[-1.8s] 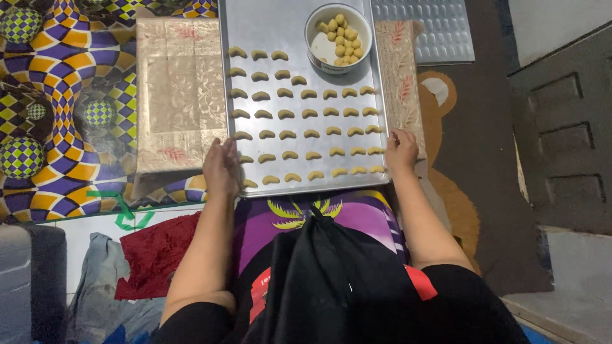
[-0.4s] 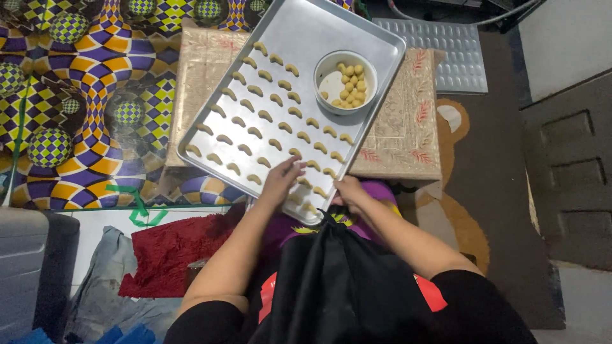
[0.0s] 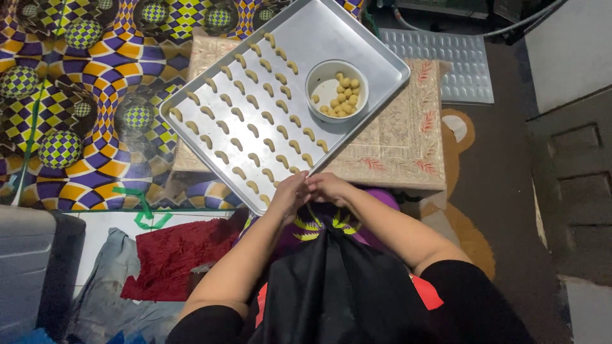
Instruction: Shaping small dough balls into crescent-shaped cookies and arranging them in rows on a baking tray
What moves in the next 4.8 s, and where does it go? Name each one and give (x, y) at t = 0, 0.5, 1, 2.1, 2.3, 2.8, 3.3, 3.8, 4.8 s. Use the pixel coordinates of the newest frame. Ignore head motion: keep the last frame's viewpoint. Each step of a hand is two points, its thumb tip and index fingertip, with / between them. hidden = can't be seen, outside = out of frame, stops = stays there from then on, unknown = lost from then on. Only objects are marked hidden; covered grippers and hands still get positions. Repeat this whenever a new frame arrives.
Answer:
metal baking tray: (285, 97) (285, 104) (284, 102) (281, 102) (280, 101) (294, 105) (290, 103) (313, 114) (315, 114)
white round bowl: (337, 91) (337, 91) (337, 91) (337, 91) (337, 91) (337, 91) (337, 91) (337, 91) (330, 168)
left hand: (303, 173)/(306, 174) (309, 177)/(315, 184) (295, 178)/(296, 181) (295, 176)/(286, 173) (287, 174)/(274, 170) (255, 155)/(235, 145) (264, 190)/(248, 174) (258, 187)/(247, 166) (281, 175)/(256, 156)
right hand: (311, 186)/(305, 182) (369, 122)/(371, 123) (363, 128)/(369, 128) (380, 133)/(388, 130) (378, 140)/(382, 140) (343, 207)/(347, 212) (392, 139)/(397, 133) (403, 177)/(407, 172) (362, 180)/(368, 170)

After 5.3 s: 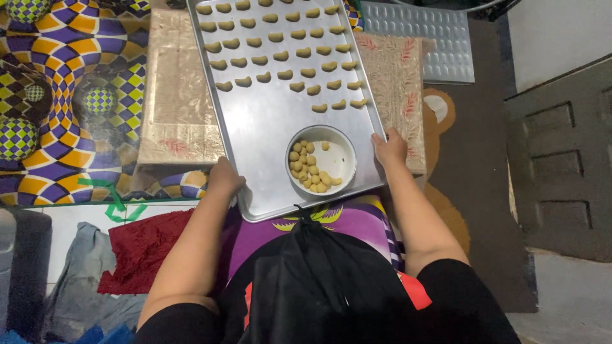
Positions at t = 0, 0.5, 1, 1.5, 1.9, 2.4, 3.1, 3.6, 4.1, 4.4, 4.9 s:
metal baking tray: (292, 96) (320, 99) (330, 95) stops
white round bowl: (320, 161) (320, 161) (320, 161) (330, 178) (330, 177) (328, 173) (309, 155) (302, 147) (297, 145) (293, 141) (288, 139)
small dough ball: hidden hidden hidden hidden hidden (326, 160) (360, 118) (338, 119) stops
left hand: (240, 179)/(227, 168) (252, 169)/(245, 158) (284, 172)/(278, 151) (296, 189)/(299, 180) (296, 189)/(300, 182) (296, 190)/(302, 182) (277, 178)/(282, 175) (271, 174)/(281, 171) (271, 172)/(280, 170) stops
right hand: (372, 136)/(383, 136) (396, 159)/(398, 162) (328, 173)/(339, 155) (303, 188)/(309, 163) (306, 186)/(306, 170) (327, 163)/(320, 156) (356, 116)/(358, 113) (336, 120)/(338, 113) (332, 101)/(336, 98) (318, 100)/(321, 91) (318, 96)/(318, 85)

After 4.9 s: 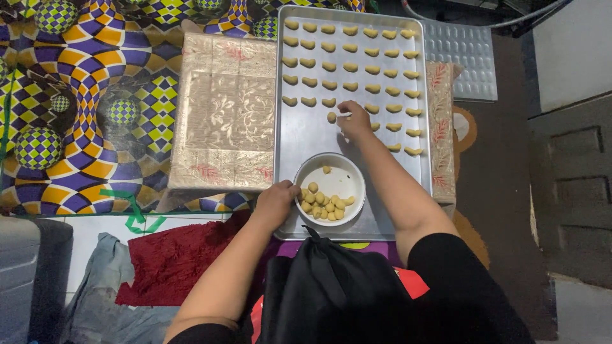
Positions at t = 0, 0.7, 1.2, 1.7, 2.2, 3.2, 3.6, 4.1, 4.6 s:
left hand: (288, 195)/(298, 195) (285, 195)/(298, 194) (288, 196)/(298, 192) (290, 196)/(299, 192) (294, 196)/(299, 190) (291, 194)/(300, 182) stops
right hand: (340, 118)/(339, 106) (341, 139)/(340, 137) (314, 209)/(319, 189) (319, 198)/(317, 189) (324, 187)/(324, 182) (377, 130)/(377, 125) (358, 121)/(359, 109) (348, 124)/(349, 117) (347, 122)/(346, 114)

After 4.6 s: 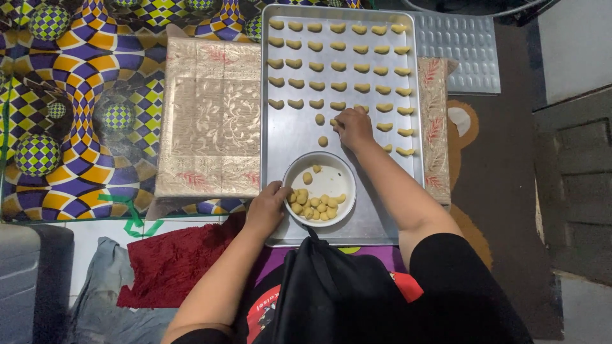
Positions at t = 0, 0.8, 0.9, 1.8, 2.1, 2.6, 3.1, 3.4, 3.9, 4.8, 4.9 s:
white round bowl: (318, 188) (319, 189) (320, 189) (317, 193) (323, 208) stops
small dough ball: hidden hidden hidden hidden hidden hidden (294, 199) (283, 197) (301, 120) (291, 126) (291, 126)
small dough ball: hidden hidden hidden hidden hidden hidden hidden hidden (307, 125) (296, 150) (293, 153)
small dough ball: hidden hidden hidden hidden hidden hidden (286, 208) (281, 205) (272, 190) (266, 184) (264, 182)
left hand: (276, 210)/(291, 193) (277, 211)/(292, 194) (278, 212)/(292, 194) (277, 212)/(285, 206) (278, 208)/(289, 205) (279, 206)/(290, 205) (282, 186)/(299, 185) (281, 182)/(294, 183) (279, 188)/(282, 178) (273, 183)/(269, 177) (275, 184)/(269, 176)
right hand: (336, 127)/(335, 119) (343, 146)/(345, 135) (339, 148)/(340, 136) (293, 212)/(290, 181) (297, 231)/(300, 210) (302, 226)/(301, 212) (290, 198)/(293, 185) (284, 196)/(287, 181) (302, 124)/(306, 111) (297, 146)/(301, 134) (288, 157)/(288, 152)

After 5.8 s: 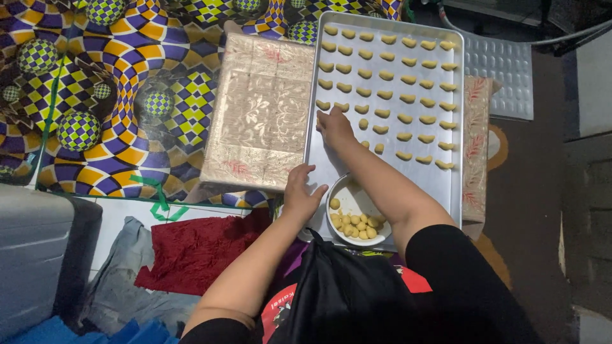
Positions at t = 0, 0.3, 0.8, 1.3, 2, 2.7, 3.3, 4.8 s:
white round bowl: (361, 209) (361, 209) (361, 209) (361, 207) (360, 207) (361, 204) (368, 209) (360, 193)
small handful of dough balls: hidden hidden hidden hidden (342, 215) (344, 216) (346, 209) (408, 204)
left hand: (327, 186)/(314, 167) (327, 189)/(315, 169) (328, 192)/(318, 173) (327, 202)/(322, 184) (329, 202)/(323, 193) (328, 204)/(324, 192) (340, 211)/(335, 197) (325, 196)/(321, 176)
right hand: (317, 132)/(317, 120) (332, 132)/(329, 122) (313, 153)/(318, 147) (354, 187)/(355, 179) (331, 225)/(341, 193) (337, 230)/(331, 201) (332, 217)/(330, 191) (328, 204)/(332, 190)

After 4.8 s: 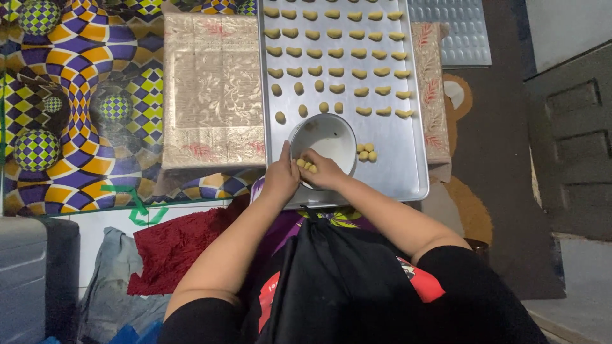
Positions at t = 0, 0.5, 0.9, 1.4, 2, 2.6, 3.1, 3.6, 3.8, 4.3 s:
white round bowl: (323, 151) (324, 149) (319, 149) (316, 146) (326, 151) (326, 149) (328, 151) (326, 153) (322, 156) (313, 160)
handful of dough balls: (307, 165) (313, 163) (369, 169) (365, 173) (372, 168) (372, 168) (372, 168) (372, 168) (372, 168) hidden
small dough lump: hidden hidden hidden hidden hidden hidden hidden hidden (313, 177) (328, 162)
left hand: (292, 161)/(286, 144) (294, 161)/(288, 144) (289, 159)/(283, 146) (290, 160)/(283, 146) (295, 166)/(290, 149) (295, 163)/(288, 145) (298, 168)/(291, 145) (294, 165)/(287, 143) (288, 164)/(283, 148) (282, 166)/(274, 159)
right hand: (299, 170)/(302, 158) (311, 150)/(309, 147) (367, 157)/(362, 153) (367, 163)/(364, 156) (296, 158)/(297, 155) (311, 154)/(312, 150) (320, 169)/(331, 165) (312, 173)/(314, 171) (310, 175)/(310, 173) (333, 168)/(325, 155)

